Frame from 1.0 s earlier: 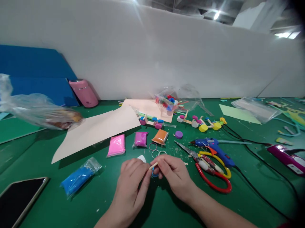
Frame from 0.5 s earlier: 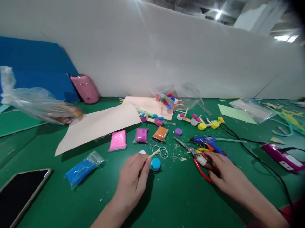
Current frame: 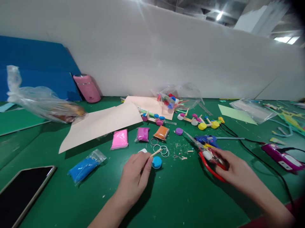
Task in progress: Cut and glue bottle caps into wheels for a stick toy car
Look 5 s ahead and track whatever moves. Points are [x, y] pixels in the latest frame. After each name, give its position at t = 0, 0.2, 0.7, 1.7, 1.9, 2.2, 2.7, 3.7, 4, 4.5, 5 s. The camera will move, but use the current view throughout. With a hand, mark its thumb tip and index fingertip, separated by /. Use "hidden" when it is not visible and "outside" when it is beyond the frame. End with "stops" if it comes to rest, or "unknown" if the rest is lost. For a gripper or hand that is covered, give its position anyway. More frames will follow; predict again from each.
scissors with red and yellow handles: [206, 154] [204, 151] [199, 164] [199, 164] [199, 164] [199, 164] [199, 164] [199, 164] [203, 153] [233, 149] [234, 149]
right hand: [213, 162]/[206, 148] [210, 160]/[205, 147] [188, 149]/[187, 153] [171, 131]/[169, 123] [169, 129]/[169, 124] [176, 139]/[176, 142] [175, 147]/[174, 151] [176, 164]/[176, 148] [207, 162]/[203, 147] [234, 158]/[232, 145] [215, 153]/[215, 144]

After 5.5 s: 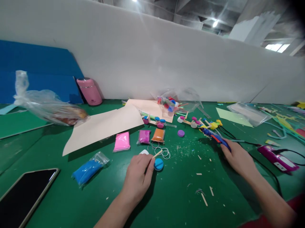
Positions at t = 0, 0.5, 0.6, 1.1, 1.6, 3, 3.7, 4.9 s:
short wooden stick: [157, 154] [153, 152] [152, 154] [153, 152] [152, 151] [141, 145] [168, 166] [163, 164]
blue hot glue gun: [216, 137] [232, 121] [240, 109] [265, 104] [251, 125] [215, 146] stops
bunch of white rubber bands: [162, 151] [162, 151] [162, 151] [162, 151] [162, 151] [162, 151] [211, 197] hidden
left hand: [151, 160]/[153, 162] [147, 156]/[147, 160] [148, 157]/[147, 161] [148, 157]/[148, 160] [147, 155]/[148, 156] [138, 150]/[141, 150] [158, 168]/[162, 173] [157, 166]/[161, 169]
right hand: [218, 142]/[219, 138] [236, 134]/[231, 132] [241, 126]/[242, 135] [259, 120]/[247, 126] [238, 140]/[237, 130] [182, 170]/[175, 154] [182, 166]/[177, 166] [152, 157]/[146, 147]

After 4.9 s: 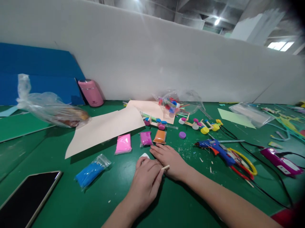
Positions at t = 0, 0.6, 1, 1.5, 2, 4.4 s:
short wooden stick: [165, 168] [165, 167] [165, 167] [165, 167] [165, 167] [149, 153]
left hand: [159, 170]/[163, 173] [159, 169]/[161, 174] [159, 170]/[160, 174] [159, 169]/[161, 174] [159, 170]/[161, 174] [145, 155]/[151, 157]
right hand: [153, 160]/[148, 150] [181, 171]/[178, 155] [180, 180]/[182, 159] [183, 170]/[184, 154] [233, 212]/[235, 196] [216, 192]/[213, 182]

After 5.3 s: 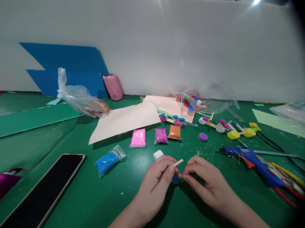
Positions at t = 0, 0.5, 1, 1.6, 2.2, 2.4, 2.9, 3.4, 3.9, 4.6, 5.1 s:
short wooden stick: [178, 163] [170, 156] [172, 156] [185, 162] [175, 152] [187, 155] [202, 151] [165, 121] hidden hidden hidden
large pale peach paper sheet: [125, 120] [125, 120] [125, 120] [125, 120] [125, 120] [125, 120] [125, 110] [123, 107] [121, 109] [122, 111] [126, 117]
pair of chopsticks in a green-printed wrapper: hidden hidden hidden hidden hidden hidden hidden hidden hidden [148, 117] [114, 199]
left hand: [171, 165]/[180, 173] [164, 158]/[173, 159] [168, 159]/[175, 165] [185, 165]/[187, 178] [174, 159]/[176, 167] [170, 160]/[175, 161] [116, 116]/[117, 119] [119, 118]/[117, 114] [119, 117]/[120, 122] [122, 119]/[124, 123] [126, 124]/[122, 116]
right hand: [182, 174]/[181, 180] [197, 160]/[196, 170] [202, 156]/[197, 154] [185, 155]/[178, 159] [179, 154]/[172, 147] [186, 145]/[177, 153] [198, 145]/[190, 154] [159, 120]/[161, 120] [144, 114]/[143, 110] [165, 110]/[165, 108] [138, 152]/[140, 152]

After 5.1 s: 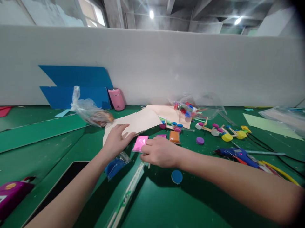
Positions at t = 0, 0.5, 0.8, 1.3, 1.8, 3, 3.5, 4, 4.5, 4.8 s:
short wooden stick: hidden [177, 160] [212, 157] [214, 159] [201, 170] hidden hidden outside [210, 164] [206, 172]
pair of chopsticks in a green-printed wrapper: [125, 196] [129, 181] stops
clear green-printed chopstick wrapper: [130, 196] [167, 155] [185, 153] [186, 161] [182, 162] [186, 157] hidden hidden hidden hidden
long wooden chopstick: hidden hidden [183, 155] [185, 162] [186, 157] [274, 148] [260, 164] [241, 186] [175, 162] [179, 170]
long wooden chopstick: hidden hidden [185, 156] [186, 164] [187, 159] [275, 151] [263, 167] [246, 189] [176, 163] [180, 171]
left hand: [132, 131]/[127, 124] [167, 154]/[170, 152] [180, 157]/[183, 158] [181, 170]/[181, 178] [180, 166]/[182, 166] [176, 164]/[178, 173] [214, 174]/[239, 190] [244, 220]/[233, 189] [177, 158]/[182, 166] [182, 167]/[186, 179]
right hand: [143, 154]/[145, 155] [173, 146]/[167, 143] [194, 144]/[185, 143] [194, 145]/[186, 146] [181, 160]/[173, 156] outside/[304, 143] unknown

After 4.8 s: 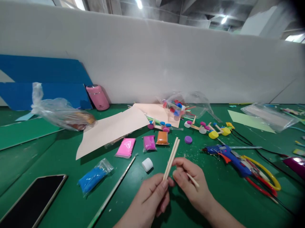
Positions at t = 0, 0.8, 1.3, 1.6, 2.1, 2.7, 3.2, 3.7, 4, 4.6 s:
short wooden stick: [193, 180] [180, 169] [184, 156] [173, 157] [176, 160] [170, 169] [170, 170] [168, 169] [169, 169] [167, 165]
long wooden chopstick: [164, 179] [148, 165] [153, 174] [154, 175] [165, 185] [162, 196] [162, 197] [156, 203] [155, 199] [154, 192]
long wooden chopstick: [166, 179] [182, 185] stops
left hand: [168, 177]/[172, 188] [148, 160]/[156, 165] [153, 164]/[161, 172] [155, 166]/[160, 169] [167, 179]/[171, 188] [165, 177]/[171, 187] [164, 177]/[171, 187] [164, 175]/[169, 188] [159, 171]/[169, 180] [162, 172]/[166, 183]
right hand: [170, 171]/[167, 169] [172, 161]/[178, 169] [180, 146]/[172, 157] [167, 148]/[160, 154] [170, 151]/[165, 157] [163, 162]/[161, 172] [163, 161]/[161, 172] [167, 155]/[159, 165] [167, 155]/[162, 163] [164, 158]/[159, 159]

